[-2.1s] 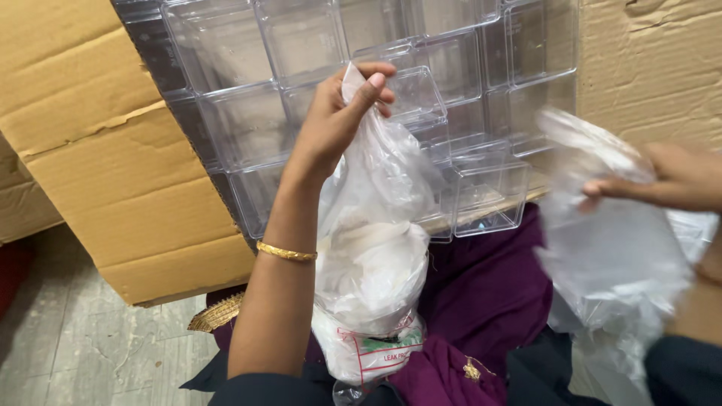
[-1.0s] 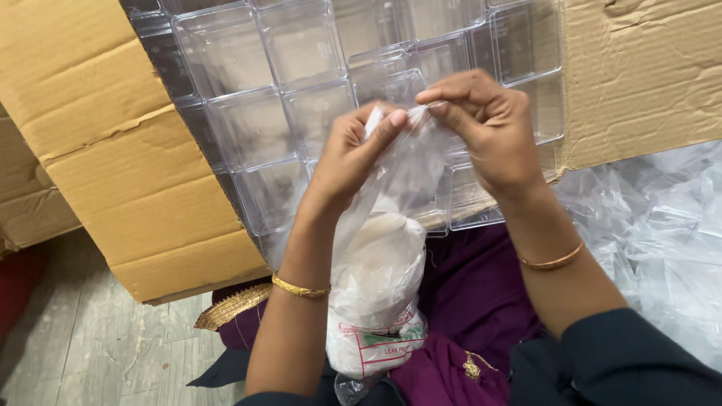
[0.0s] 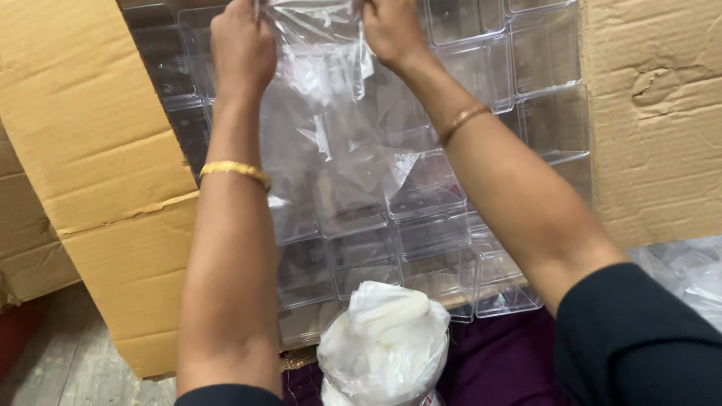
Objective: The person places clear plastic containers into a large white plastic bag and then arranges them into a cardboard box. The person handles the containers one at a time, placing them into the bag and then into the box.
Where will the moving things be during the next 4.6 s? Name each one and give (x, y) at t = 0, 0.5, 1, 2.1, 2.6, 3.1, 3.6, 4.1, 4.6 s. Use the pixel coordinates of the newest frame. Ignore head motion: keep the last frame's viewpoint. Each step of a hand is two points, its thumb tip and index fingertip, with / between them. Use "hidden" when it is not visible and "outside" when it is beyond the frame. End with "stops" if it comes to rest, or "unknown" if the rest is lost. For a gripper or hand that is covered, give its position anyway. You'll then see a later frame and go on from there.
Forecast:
bunch of thin clear plastic bags: (296, 169) (329, 230) (350, 252) (370, 233) (339, 247) (324, 244) (326, 264) (334, 263) (335, 254)
thin clear plastic bag: (338, 101) (361, 132) (439, 208) hidden hidden hidden hidden hidden hidden
clear plastic container: (319, 28) (351, 103) (432, 214) hidden hidden hidden hidden hidden hidden
thin clear plastic bag: hidden hidden hidden (400, 184) (374, 176) (361, 155) (393, 169) (399, 179) (375, 144)
clear plastic container: hidden hidden hidden hidden hidden (341, 109) (347, 119) (352, 118) (337, 88)
left hand: outside (297, 79)/(301, 83) (396, 87)/(379, 95) (367, 115)/(365, 97) (279, 87)/(297, 110) (285, 76)/(289, 64) (299, 94)/(307, 81) (300, 87)/(306, 99) (263, 67)/(269, 66)
right hand: outside/(359, 7) (392, 57)/(381, 64) (458, 126)/(414, 157) (394, 126)/(389, 125) (430, 66)/(449, 103) (371, 68)/(353, 68) (397, 83)/(372, 68) (418, 87)/(403, 71) (377, 63)/(371, 59)

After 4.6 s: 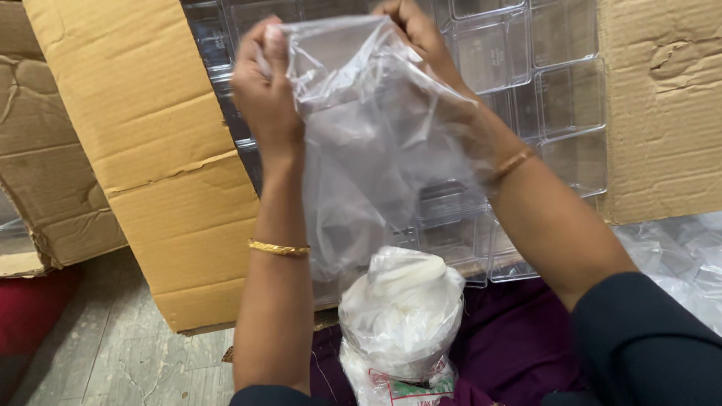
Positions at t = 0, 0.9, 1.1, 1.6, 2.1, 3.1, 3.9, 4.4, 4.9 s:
bunch of thin clear plastic bags: (338, 220) (356, 210) (340, 222) (389, 189) (389, 201) (392, 227) (412, 118) (339, 174) (342, 192)
thin clear plastic bag: (378, 118) (403, 109) (400, 162) (614, 261) hidden hidden hidden hidden hidden
clear plastic container: (344, 65) (391, 109) (401, 189) (624, 285) hidden hidden hidden hidden hidden
thin clear plastic bag: hidden hidden hidden hidden (429, 178) (457, 163) (492, 43) (474, 99) (524, 231)
clear plastic container: hidden hidden hidden hidden hidden hidden outside (472, 60) (530, 238)
left hand: (276, 42)/(282, 43) (308, 25)/(305, 75) (367, 37)/(350, 79) (403, 90)/(413, 96) (424, 93)/(428, 103) (421, 76)/(437, 99) outside (414, 33)/(427, 39) (519, 61)/(501, 78)
right hand: (381, 42)/(376, 38) (414, 28)/(381, 46) (465, 70)/(406, 97) (557, 247)/(565, 256) (430, 148)/(439, 146) (501, 71)/(483, 78) unknown

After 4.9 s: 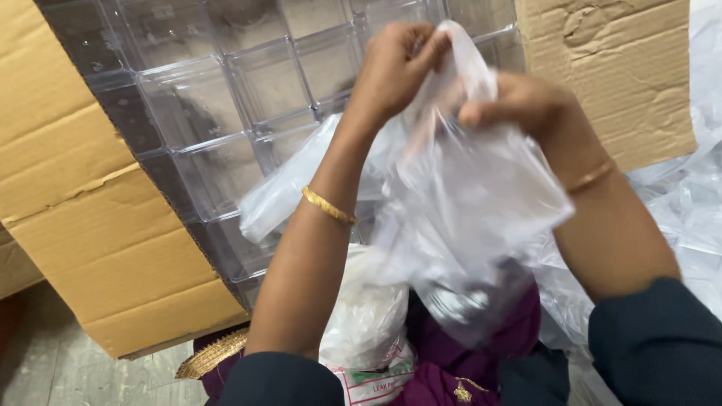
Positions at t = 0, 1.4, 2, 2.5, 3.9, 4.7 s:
bunch of thin clear plastic bags: (293, 186) (321, 190) (352, 181) (353, 143) (354, 191) (357, 203)
thin clear plastic bag: hidden (401, 147) (406, 123) (414, 100) (414, 153) (573, 242)
clear plastic container: hidden hidden hidden (394, 31) (396, 103) (583, 260)
left hand: (449, 33)/(437, 53) (395, 68)/(395, 70) (341, 39)/(366, 69) (359, 37)/(359, 32) (352, 74)/(352, 86) (358, 64)/(370, 76)
right hand: (464, 98)/(444, 107) (430, 92)/(422, 87) (503, 65)/(489, 90) (439, 20)/outside (435, 68)/(426, 70) (560, 212)/(559, 217)

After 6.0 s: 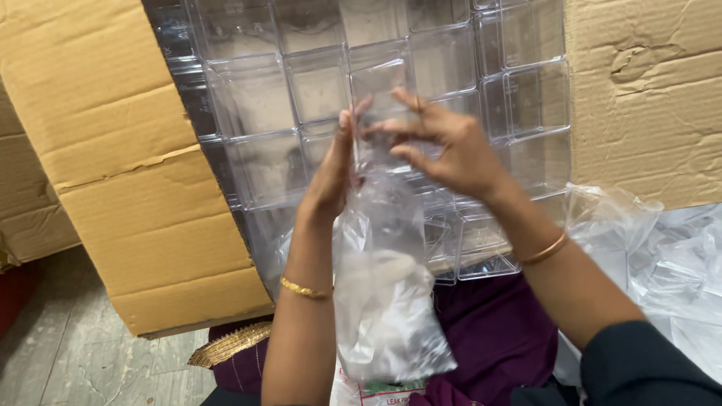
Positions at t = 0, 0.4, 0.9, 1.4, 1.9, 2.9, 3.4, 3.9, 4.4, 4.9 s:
bunch of thin clear plastic bags: (386, 276) (386, 289) (393, 310) (385, 322) (385, 330) (390, 338) (390, 336) (368, 308) (371, 267) (369, 244)
clear plastic container: (384, 113) (430, 170) (432, 165) (414, 181) (428, 200) (417, 199) (417, 198) (403, 167) (391, 136) (332, 92)
clear plastic lid: (363, 118) (331, 124) (333, 153) (352, 182) (368, 199) (368, 198) (372, 192) (366, 166) (369, 137) (332, 92)
left hand: (342, 121)/(367, 105) (309, 131)/(343, 119) (297, 155)/(349, 145) (333, 171)/(382, 176) (348, 181)/(379, 184) (356, 183)/(390, 184) (356, 179)/(380, 174) (347, 155)/(367, 141) (379, 169)/(342, 127) (336, 160)/(324, 128)
right hand: (402, 145)/(399, 124) (410, 192)/(408, 163) (460, 155)/(458, 149) (402, 231)/(412, 146) (412, 256)/(412, 137) (407, 259)/(399, 143) (406, 260)/(410, 138) (429, 168)/(401, 113) (406, 140)/(406, 92) (348, 76)/(364, 45)

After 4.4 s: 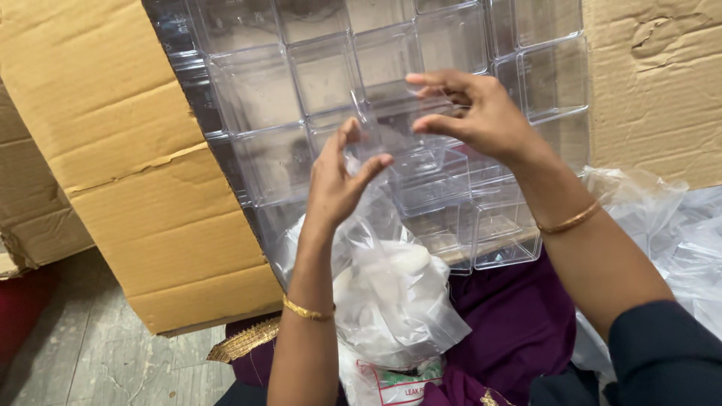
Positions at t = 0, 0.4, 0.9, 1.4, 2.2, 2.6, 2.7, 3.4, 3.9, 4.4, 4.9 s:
bunch of thin clear plastic bags: (384, 259) (380, 236) (382, 230) (373, 226) (384, 232) (382, 230) (383, 241) (383, 239) (386, 233) stops
clear plastic container: (400, 124) (336, 80) (330, 85) stops
clear plastic lid: (378, 126) (336, 80) (330, 85) stops
clear plastic container: (434, 180) (434, 180) (434, 180) (356, 12) hidden hidden hidden hidden hidden hidden hidden
clear plastic container: (505, 231) (505, 231) (505, 231) (505, 231) (490, 228) (488, 237) (494, 232) (446, 165) (419, 127) (426, 154) (422, 157)
left hand: (389, 159)/(348, 117) (343, 151)/(330, 119) (336, 159)/(336, 115) (336, 163)/(336, 119) (337, 158)/(339, 115) (336, 159)/(339, 116) (336, 160)/(338, 116) (334, 155)/(338, 114) (335, 150)/(336, 109) (342, 148)/(334, 113) (343, 146)/(332, 115)
right hand: (416, 128)/(414, 77) (352, 63)/(368, 30) (454, 200)/(412, 132) (384, 8)/outside (500, 252)/(464, 206) (499, 232)/(460, 194) (499, 240)/(469, 197) (474, 68)/(485, 31) (444, 105)/(448, 82) (441, 147)/(441, 113) (437, 150)/(452, 114)

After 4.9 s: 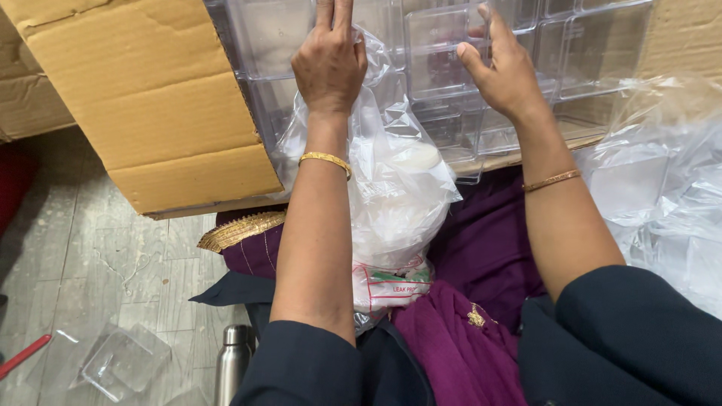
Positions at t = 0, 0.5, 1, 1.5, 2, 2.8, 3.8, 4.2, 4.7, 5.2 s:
bunch of thin clear plastic bags: (389, 141) (390, 148) (382, 148) (387, 150) (384, 148) (374, 148) (374, 114) (369, 116) (400, 116) (413, 99)
clear plastic container: (442, 56) (441, 59) (436, 59) (435, 57) (440, 42) (440, 42) (444, 44) (437, 47) (607, 207) hidden
thin clear plastic bag: hidden hidden hidden hidden (411, 131) (418, 160) (491, 109) (503, 22) (591, 189) hidden
left hand: (353, 34)/outside (342, 35)/outside (339, 42)/outside (342, 18)/outside (368, 6)/(397, 18) (401, 74)/(412, 84) (375, 21)/(388, 25) (366, 18)/(365, 23) (441, 54)/(446, 37) (437, 28)/(450, 32)
right hand: (460, 50)/(485, 6) (457, 54)/(483, 10) (454, 56)/(481, 13) (455, 52)/(482, 5) (431, 74)/(426, 54) (470, 65)/(454, 68) (481, 9)/outside outside (559, 165)/(551, 170) (453, 66)/(446, 54)

